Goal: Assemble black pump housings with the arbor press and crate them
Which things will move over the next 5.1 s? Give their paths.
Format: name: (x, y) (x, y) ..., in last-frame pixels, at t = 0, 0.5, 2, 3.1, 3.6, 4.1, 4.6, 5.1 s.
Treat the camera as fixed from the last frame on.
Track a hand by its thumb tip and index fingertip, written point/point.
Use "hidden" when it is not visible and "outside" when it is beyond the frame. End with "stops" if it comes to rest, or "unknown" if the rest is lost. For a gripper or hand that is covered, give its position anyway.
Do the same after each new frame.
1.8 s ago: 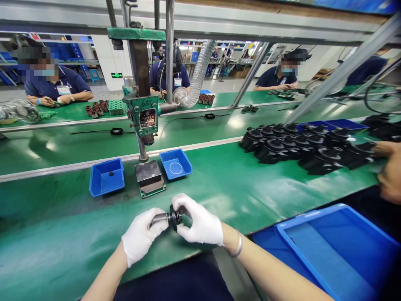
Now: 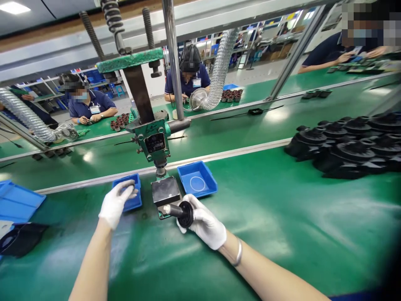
black rotor with metal shaft and impeller: (179, 213) (178, 216) (180, 218) (181, 222) (182, 220) (179, 216) (178, 217) (177, 221)
black pump housing: (23, 239) (23, 239) (23, 239) (23, 239) (23, 239) (23, 239) (23, 232) (75, 241)
small dark bushing: (139, 201) (150, 214) (161, 216) (161, 220) (162, 218) (161, 214) (161, 215) (158, 220)
left hand: (133, 187)/(135, 184) (147, 214)/(150, 207) (164, 226)/(154, 201) (156, 222)/(152, 204) (154, 222)/(146, 201) (58, 221)/(44, 207) (30, 240)/(26, 235) (74, 248)/(75, 240)
right hand: (189, 216)/(188, 205) (184, 221)/(188, 208) (189, 228)/(192, 216) (186, 229)/(193, 219) (186, 226)/(194, 218) (181, 219)/(187, 211) (181, 219)/(185, 209) (177, 224)/(183, 214)

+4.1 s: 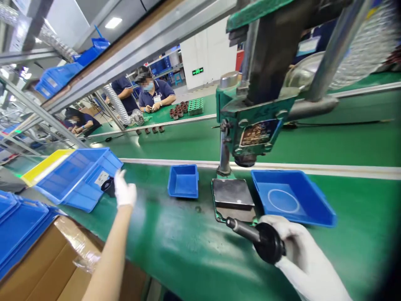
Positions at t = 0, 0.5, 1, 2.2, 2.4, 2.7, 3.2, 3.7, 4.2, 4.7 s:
black rotor with metal shaft and impeller: (260, 238) (255, 237) (255, 243) outside outside outside outside outside (255, 269) (252, 264)
black pump housing: (110, 186) (114, 185) (141, 205) (213, 247) (212, 256) (221, 271) (248, 300) (242, 285) (250, 277) (249, 272)
small dark bushing: (230, 222) (227, 222) (225, 227) (345, 291) (303, 288) hidden hidden hidden hidden hidden
left hand: (133, 187)/(126, 173) (117, 192)/(115, 188) (140, 211)/(141, 205) (228, 255)/(223, 249) (216, 243)/(216, 233) (211, 253)/(219, 246) outside/(259, 292) (243, 261)/(251, 253) outside/(229, 224) outside/(227, 218)
right hand: (264, 245)/(276, 239) (261, 243)/(268, 233) (256, 247)/(267, 239) outside outside outside outside outside/(274, 286) (248, 288)/(244, 248) (250, 300)/(230, 235)

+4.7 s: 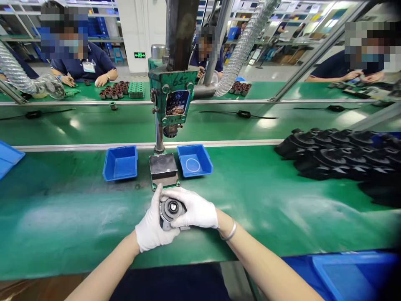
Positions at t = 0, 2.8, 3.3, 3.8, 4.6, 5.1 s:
black rotor with metal shaft and impeller: (173, 207) (203, 199) (198, 203) (196, 205) (189, 207) (195, 219)
black pump housing: (172, 214) (200, 195) (194, 203) (195, 214) (188, 214) (195, 226)
right hand: (171, 231)/(161, 194) (196, 200)/(203, 192) (190, 217)/(193, 203) (184, 237)/(185, 215) (217, 206)/(204, 196) (197, 217)/(189, 200)

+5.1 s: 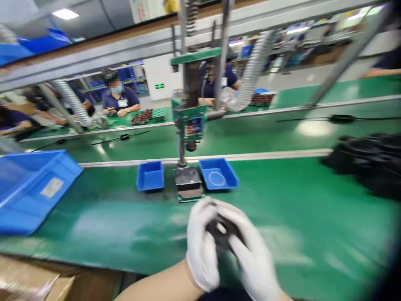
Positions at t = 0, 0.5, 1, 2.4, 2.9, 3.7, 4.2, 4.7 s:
black rotor with metal shaft and impeller: (221, 228) (204, 211) (210, 214) (203, 207) (202, 208) (208, 215) (207, 215) (205, 213)
black pump housing: (222, 235) (204, 218) (208, 219) (208, 226) (206, 227) (210, 225) (208, 224) (208, 238)
white O-ring: (217, 178) (217, 178) (217, 178) hidden (220, 168) (216, 212) (232, 195) (235, 210)
left hand: (208, 222)/(210, 208) (204, 222)/(208, 206) (219, 232)/(198, 196) (205, 220)/(191, 194) (203, 215)/(194, 194) (197, 216)/(200, 211) (212, 237)/(193, 194) (208, 219)/(198, 204)
right hand: (223, 226)/(214, 210) (215, 222)/(211, 208) (225, 218)/(213, 203) (215, 184)/(215, 179) (220, 174)/(218, 173) (216, 212)/(211, 211) (226, 203)/(218, 203) (235, 228)/(232, 227)

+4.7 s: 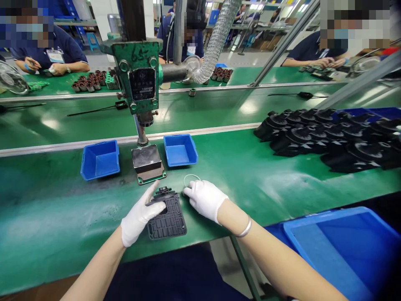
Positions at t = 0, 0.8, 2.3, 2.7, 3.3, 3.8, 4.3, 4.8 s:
black rotor with metal shaft and impeller: (164, 192) (170, 197) (170, 198) (170, 196) (169, 194) (169, 198) (189, 200) (170, 200)
black pump housing: (166, 216) (168, 205) (168, 206) (171, 206) (169, 202) (168, 208) (176, 198) (170, 210)
left hand: (166, 200)/(159, 183) (172, 213)/(153, 178) (169, 213)/(158, 183) (164, 203)/(166, 187) (178, 208)/(157, 179) (169, 224)/(149, 193) (130, 219)/(117, 196) (130, 217)/(123, 195)
right hand: (192, 197)/(189, 196) (167, 214)/(159, 187) (173, 208)/(170, 184) (179, 204)/(172, 187) (207, 192)/(197, 187) (160, 228)/(158, 205) (171, 220)/(164, 208) (166, 222)/(158, 210)

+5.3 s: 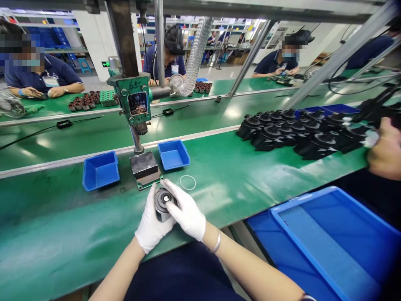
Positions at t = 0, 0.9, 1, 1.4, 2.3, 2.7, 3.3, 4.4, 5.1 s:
black rotor with metal shaft and impeller: (165, 199) (166, 199) (167, 200) (169, 205) (169, 205) (168, 205) (198, 195) (167, 200) hidden
black pump housing: (165, 207) (171, 219) (174, 224) (172, 233) (166, 212) (165, 211) (179, 200) (166, 206) (159, 199)
left hand: (176, 216)/(153, 185) (172, 214)/(158, 185) (171, 211)/(161, 189) (171, 214)/(165, 195) (169, 225)/(154, 184) (166, 226)/(153, 183) (124, 209)/(123, 186) (177, 218)/(153, 180) (182, 212)/(163, 186)
right hand: (172, 207)/(167, 186) (178, 199)/(168, 189) (181, 198)/(168, 191) (181, 203)/(167, 198) (169, 219)/(160, 197) (165, 227)/(157, 215) (171, 220)/(165, 216) (207, 183)/(194, 193) (148, 210)/(136, 189)

